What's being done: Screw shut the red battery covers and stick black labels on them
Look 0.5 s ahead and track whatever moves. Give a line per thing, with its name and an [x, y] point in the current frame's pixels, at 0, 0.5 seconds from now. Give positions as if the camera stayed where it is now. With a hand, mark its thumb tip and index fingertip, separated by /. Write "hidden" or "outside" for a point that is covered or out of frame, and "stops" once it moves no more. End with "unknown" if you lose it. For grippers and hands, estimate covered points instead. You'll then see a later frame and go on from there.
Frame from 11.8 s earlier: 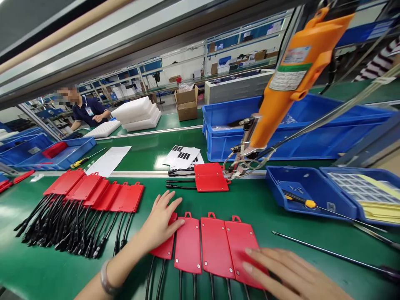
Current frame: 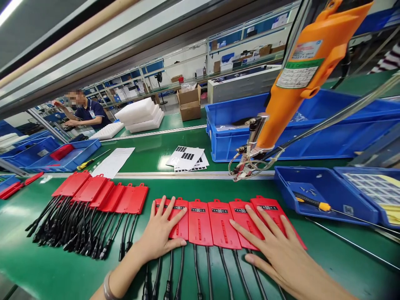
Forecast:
left hand: [186, 246]/[186, 210] [181, 241]/[175, 204]
right hand: [243, 250]/[231, 221] [261, 256]/[249, 222]

